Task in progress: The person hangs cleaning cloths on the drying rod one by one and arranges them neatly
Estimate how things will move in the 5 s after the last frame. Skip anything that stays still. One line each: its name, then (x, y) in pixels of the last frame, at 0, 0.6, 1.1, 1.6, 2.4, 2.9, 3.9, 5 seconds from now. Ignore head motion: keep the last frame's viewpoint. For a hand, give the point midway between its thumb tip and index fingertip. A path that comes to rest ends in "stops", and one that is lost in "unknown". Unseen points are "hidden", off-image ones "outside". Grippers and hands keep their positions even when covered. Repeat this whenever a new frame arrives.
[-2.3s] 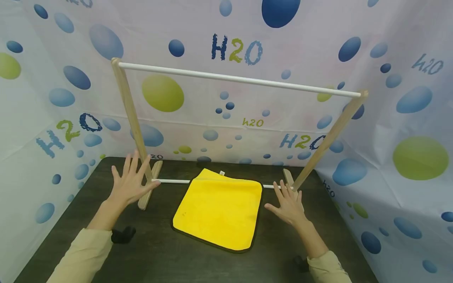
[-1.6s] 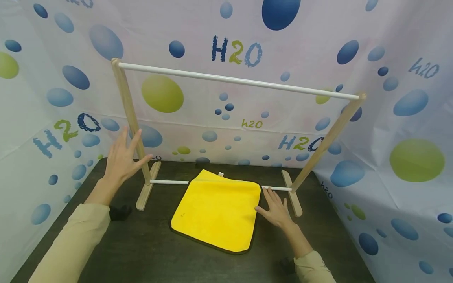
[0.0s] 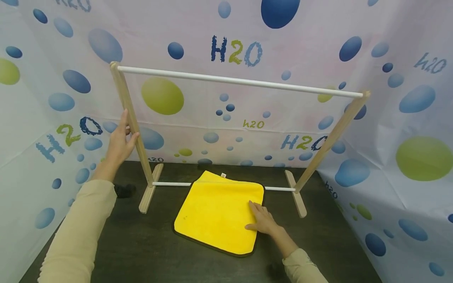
yellow cleaning cloth with black trim: (220, 214) (220, 214) (220, 213) (218, 212) (216, 209) (221, 204) (243, 191) (250, 170)
right hand: (246, 215) (247, 211) (247, 213) (248, 210) (242, 195) (244, 181) (258, 157) (266, 124)

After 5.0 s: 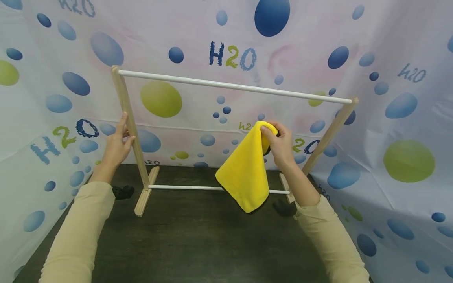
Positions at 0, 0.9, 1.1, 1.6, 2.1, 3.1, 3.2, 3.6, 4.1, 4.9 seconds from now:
yellow cleaning cloth with black trim: (246, 169) (251, 144) (253, 138) (255, 115) (269, 104) (272, 116) (272, 116) (272, 117) (272, 117) (272, 111)
left hand: (127, 125) (128, 125) (128, 125) (128, 125) (127, 125) (127, 127) (127, 127) (126, 128) (130, 125) (226, 139)
right hand: (261, 125) (268, 87) (272, 77) (284, 41) (294, 32) (298, 62) (298, 64) (299, 63) (300, 63) (297, 59)

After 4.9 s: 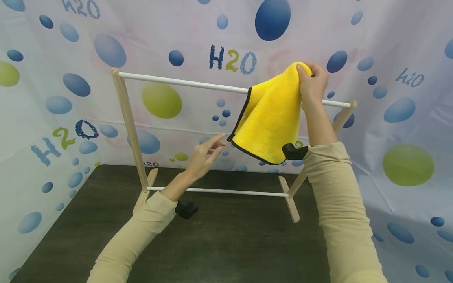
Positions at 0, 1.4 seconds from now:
left hand: (223, 142) (234, 126)

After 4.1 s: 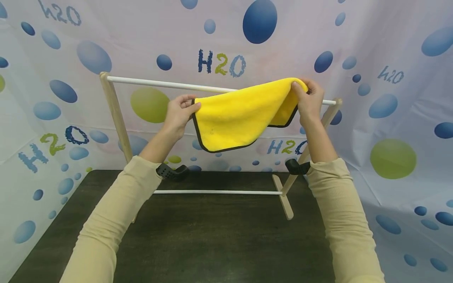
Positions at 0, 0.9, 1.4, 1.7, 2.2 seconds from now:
yellow cleaning cloth with black trim: (242, 115) (241, 102) (242, 103) (243, 98) (239, 84)
left hand: (198, 99) (199, 69) (204, 71) (209, 61) (206, 41)

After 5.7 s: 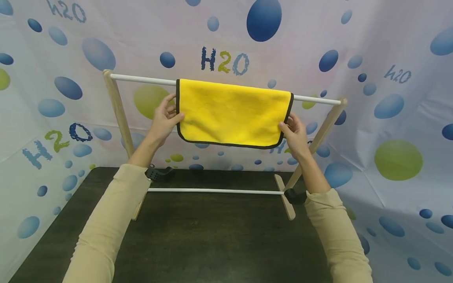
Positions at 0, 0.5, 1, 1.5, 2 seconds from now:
left hand: (181, 102) (182, 97) (179, 116) (181, 113) (178, 107)
right hand: (280, 115) (282, 112) (277, 129) (278, 128) (279, 122)

